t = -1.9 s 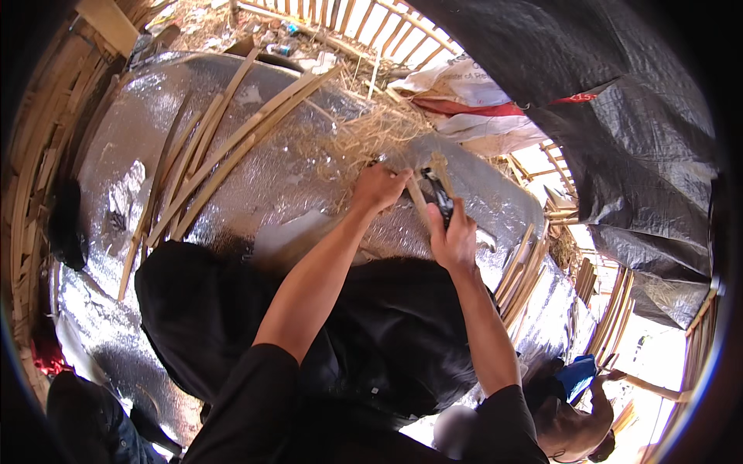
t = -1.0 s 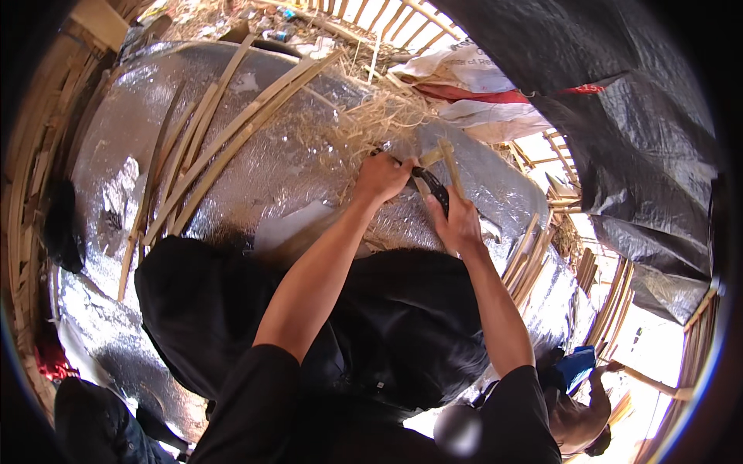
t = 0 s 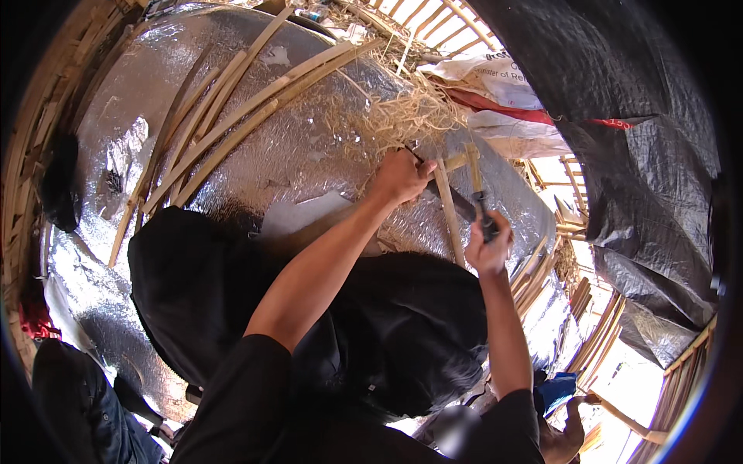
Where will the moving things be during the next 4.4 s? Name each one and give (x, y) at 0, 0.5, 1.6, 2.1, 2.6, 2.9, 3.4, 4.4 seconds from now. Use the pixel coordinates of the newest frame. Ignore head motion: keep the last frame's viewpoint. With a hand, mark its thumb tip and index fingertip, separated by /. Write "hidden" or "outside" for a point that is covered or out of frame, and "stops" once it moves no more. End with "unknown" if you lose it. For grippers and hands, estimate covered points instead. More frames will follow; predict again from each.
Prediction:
small black hammer: (485, 217) (480, 197) (483, 205) (470, 199) (481, 190) (488, 199) (471, 188) (448, 218)
left hand: (434, 165)/(421, 184) (433, 168)/(419, 169) (430, 175)/(416, 178) (429, 174)/(416, 178) (429, 181)/(414, 180) (432, 185)/(418, 179) (430, 183)/(413, 171) (430, 162)/(400, 165)
right hand: (472, 222)/(483, 211) (471, 207)/(482, 199) (468, 202)/(479, 191) (464, 205)/(476, 193) (472, 201)/(483, 193) (471, 210)/(484, 199) (462, 199)/(472, 198) (443, 226)/(463, 216)

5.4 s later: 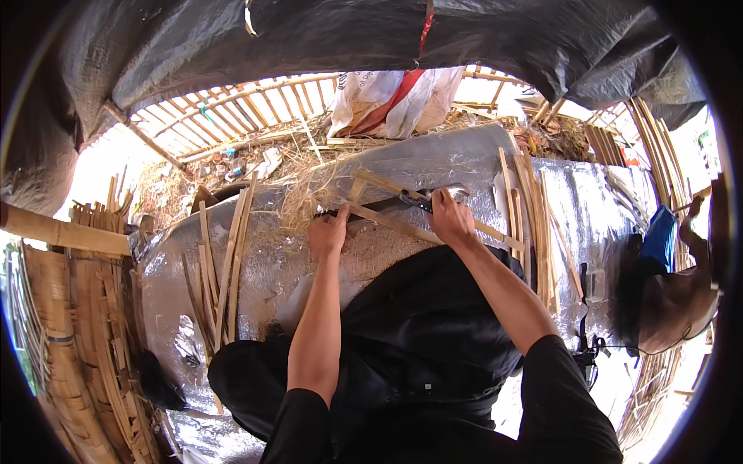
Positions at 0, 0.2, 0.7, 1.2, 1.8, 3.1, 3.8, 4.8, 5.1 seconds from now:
small black hammer: (420, 202) (409, 230) (411, 216) (409, 220) (410, 218) (451, 173) (458, 214) (550, 241) (555, 264)
ladder-like bamboo frame: (427, 233) (427, 233) (427, 233) (427, 233) (424, 220) (430, 216) (436, 209) stops
left hand: (346, 205)/(338, 227) (342, 201)/(338, 229) (337, 198)/(328, 221) (332, 196)/(327, 225) (331, 219)/(323, 219) (337, 246)/(328, 235) (336, 241)/(329, 230) (323, 258)/(311, 249) (327, 259)/(315, 252)
right hand: (426, 212)/(435, 199) (419, 236)/(428, 218) (424, 226)/(427, 212) (423, 226)/(423, 217) (420, 228)/(426, 216) (461, 185)/(463, 175) (461, 225)/(470, 213) (537, 240)/(551, 237) (553, 267)/(565, 263)

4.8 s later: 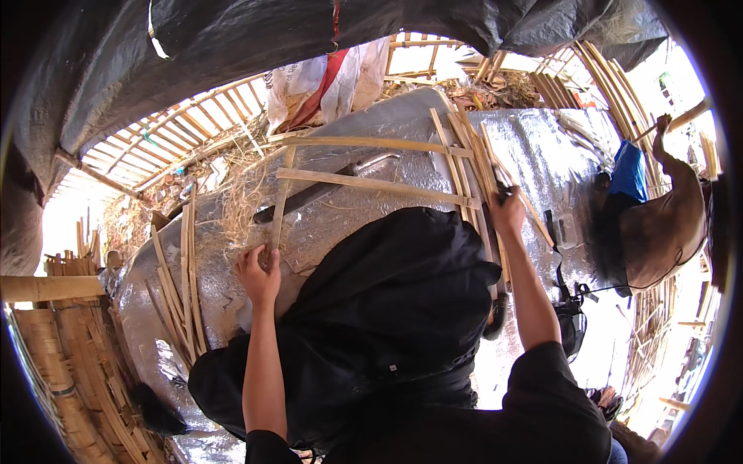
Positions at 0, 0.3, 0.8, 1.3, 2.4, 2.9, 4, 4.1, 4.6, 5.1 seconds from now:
small black hammer: (502, 193) (512, 216) hidden hidden hidden hidden (543, 226) stops
flat bamboo slat: hidden hidden (509, 188) (402, 161) (360, 220) (362, 225) (369, 227) (369, 228) (375, 218) (372, 218)
left hand: (270, 255)/(257, 248) (273, 255)/(260, 250) (276, 253)/(262, 249) (281, 253)/(264, 247) (287, 264)/(278, 252) (284, 275)/(276, 260) (287, 215)/(273, 205) (287, 215)/(272, 205) (289, 211)/(272, 203) (293, 215)/(270, 207)
right hand: (487, 194)/(502, 189) (512, 219)/(524, 213) (499, 201)/(504, 195) (414, 179)/(413, 157) (355, 226)/(352, 210) (363, 232)/(350, 218) (418, 238)/(431, 210) (437, 251)/(459, 233) (439, 231)/(442, 219) (438, 230)/(441, 225)

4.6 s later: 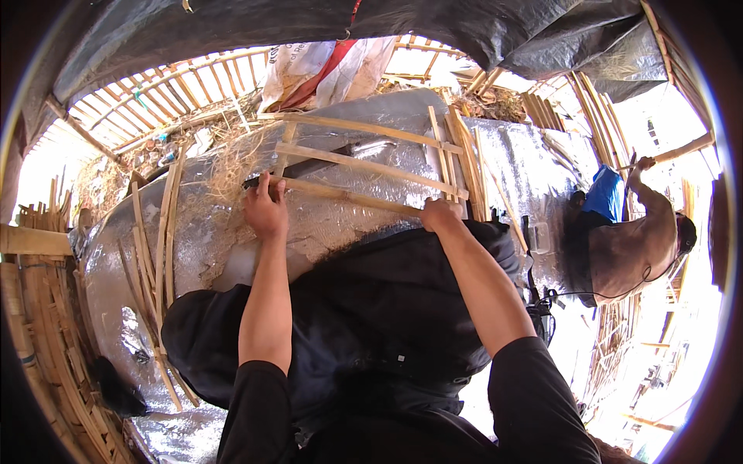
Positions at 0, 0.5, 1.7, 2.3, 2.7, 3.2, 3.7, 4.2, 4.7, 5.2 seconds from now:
left hand: (284, 182)/(268, 172) (288, 186)/(265, 175) (294, 189)/(270, 180) (291, 189)/(270, 178) (288, 188)/(264, 177) (287, 188)/(264, 188) stops
right hand: (427, 222)/(430, 211) (424, 222)/(427, 219) (426, 222)/(422, 216) (424, 218)/(422, 216) (422, 221)/(421, 220) (421, 217)/(419, 217) (419, 209)/(423, 201) (509, 223)/(512, 232) (541, 248)/(545, 249) (521, 200)/(519, 196)

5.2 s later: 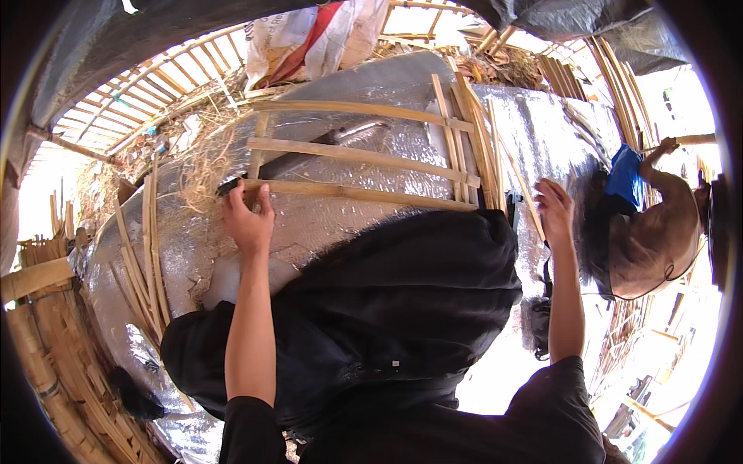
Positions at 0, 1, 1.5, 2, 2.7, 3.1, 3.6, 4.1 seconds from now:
left hand: (265, 186)/(243, 183) (275, 189)/(250, 181) (276, 191)/(250, 180) (276, 190)/(251, 179) (261, 188)/(255, 181) stops
right hand: (540, 185)/(538, 179) (266, 175)/(264, 170) (264, 177)/(261, 172) (265, 177)/(259, 173) (262, 179)/(259, 175) (263, 180)/(262, 174) (264, 175)/(268, 174) (265, 175)/(268, 174)

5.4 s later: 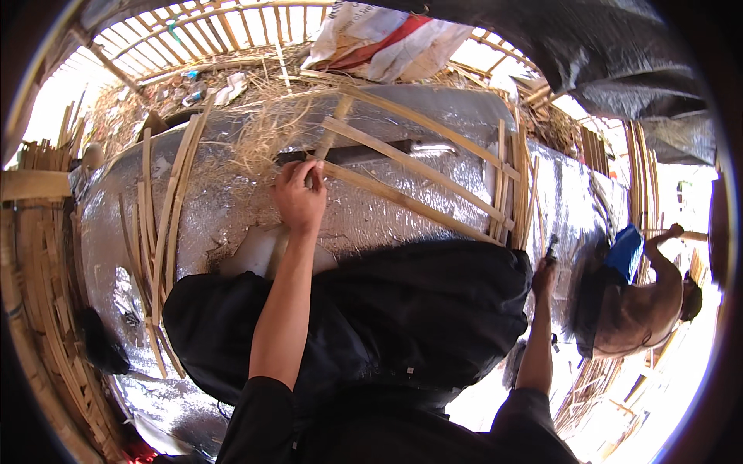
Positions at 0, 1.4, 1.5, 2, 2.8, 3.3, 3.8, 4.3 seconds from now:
small black hammer: (549, 255) (350, 171) (353, 166) (348, 174) (340, 173) (361, 162) (408, 180) (402, 180)
flat bamboo slat: (414, 205) (413, 209) (416, 208) (410, 204) (406, 200) (418, 202) (383, 191) (381, 190)
right hand: (539, 256)/(544, 257) (340, 186)/(354, 176) (341, 185)/(355, 176) (344, 185)/(354, 169) (345, 184)/(357, 176) (351, 176)/(363, 168) (398, 193)/(412, 193) (396, 193)/(407, 192)

